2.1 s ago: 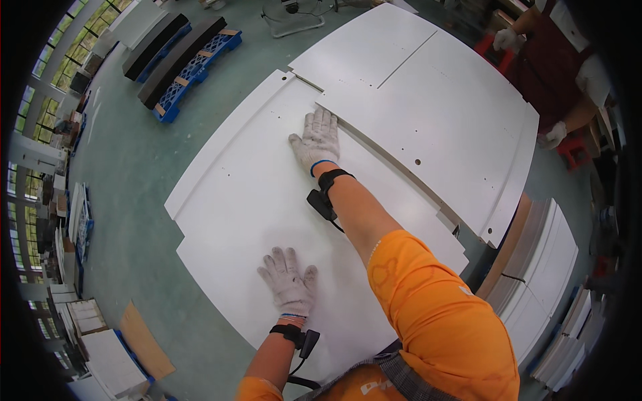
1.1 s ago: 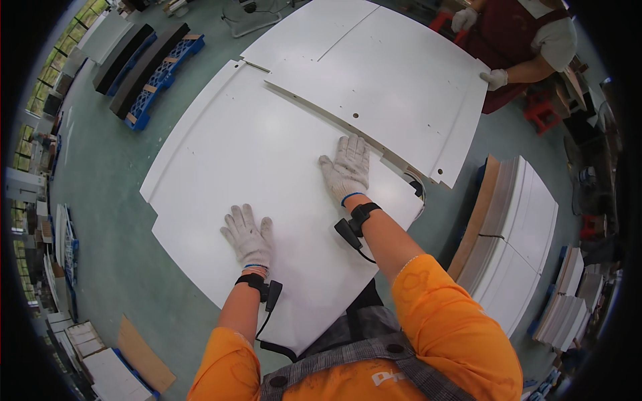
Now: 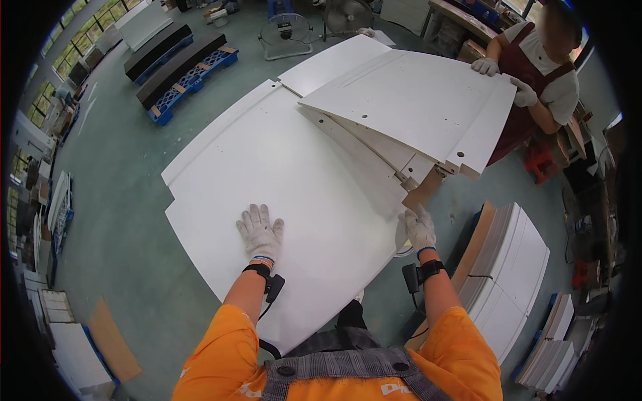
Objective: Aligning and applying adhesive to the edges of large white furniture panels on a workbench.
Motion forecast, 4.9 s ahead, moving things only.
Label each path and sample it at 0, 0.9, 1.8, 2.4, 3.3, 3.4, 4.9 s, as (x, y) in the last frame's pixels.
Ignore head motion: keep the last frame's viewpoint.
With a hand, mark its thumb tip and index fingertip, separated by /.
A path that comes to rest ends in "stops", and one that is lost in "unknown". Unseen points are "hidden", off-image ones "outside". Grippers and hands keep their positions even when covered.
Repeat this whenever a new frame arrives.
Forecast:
large white furniture panel: (281, 216) (286, 231) (287, 227) (290, 230) (283, 265) (283, 264) (183, 316)
right hand: (409, 214)/(420, 206) (399, 200)/(403, 197) (402, 195)/(406, 193) (414, 199)/(417, 197) (402, 264)/(402, 265) (401, 267)/(401, 268) (387, 254)/(392, 254)

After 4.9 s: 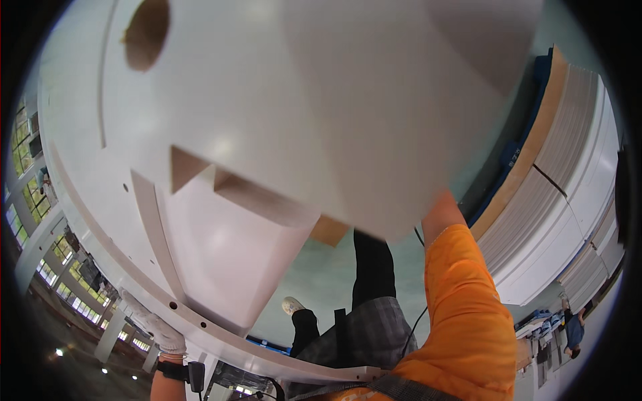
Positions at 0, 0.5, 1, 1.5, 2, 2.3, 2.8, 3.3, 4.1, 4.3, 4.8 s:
large white furniture panel: (186, 326) (184, 321) (182, 316) (179, 319) (178, 319) (178, 319) (179, 299) (209, 292) (173, 279) (171, 279) hidden
small blue applicator block: hidden hidden (424, 125) (423, 119) (424, 121) (423, 122) (429, 131) (538, 184) (63, 93) (69, 88) (71, 86)
right hand: (406, 139)/(417, 134) (412, 140)/(422, 135) (426, 129)/(435, 123) (419, 123)/(428, 111) (422, 124)/(431, 114) (421, 124)/(430, 113) (440, 137)/(432, 130) (575, 205)/(530, 133) (41, 119)/(35, 102) (47, 113)/(41, 99) (50, 110)/(44, 97)

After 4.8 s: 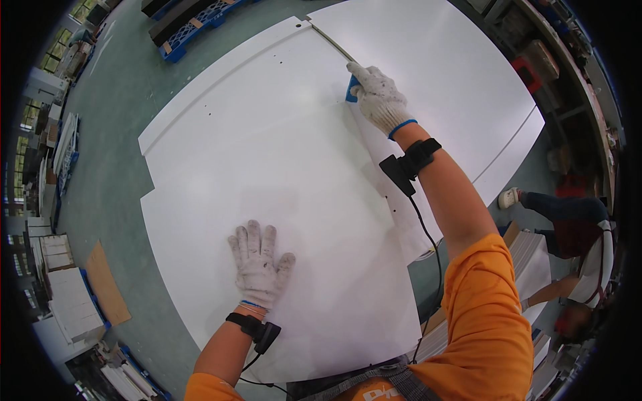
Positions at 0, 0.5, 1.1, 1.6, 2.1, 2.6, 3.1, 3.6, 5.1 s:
large white furniture panel: hidden hidden (285, 247) (286, 248) (289, 249) (291, 251) (294, 252) (295, 257) hidden
small blue applicator block: (353, 89) (353, 90) (354, 90) (354, 92) (353, 89) (352, 90) (383, 87) (498, 218) (421, 258)

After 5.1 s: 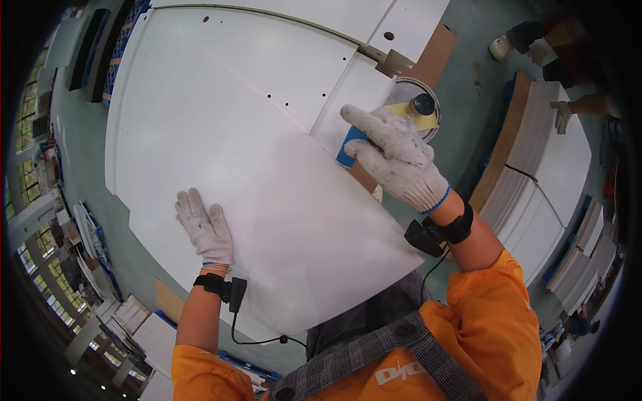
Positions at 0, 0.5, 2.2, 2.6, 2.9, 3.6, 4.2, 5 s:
large white furniture panel: hidden hidden (242, 217) (220, 222) (236, 218) (261, 210) stops
small blue applicator block: (351, 146) (352, 148) (420, 148) (404, 138) (430, 123) (444, 62) (418, 21) (392, 29)
right hand: (360, 148)/(352, 117) (357, 149)/(348, 116) (423, 150)/(430, 147) (410, 141)/(413, 140) (442, 129)/(437, 120) (451, 74)/(458, 53) (424, 13)/(422, 3) (403, 40)/(385, 7)

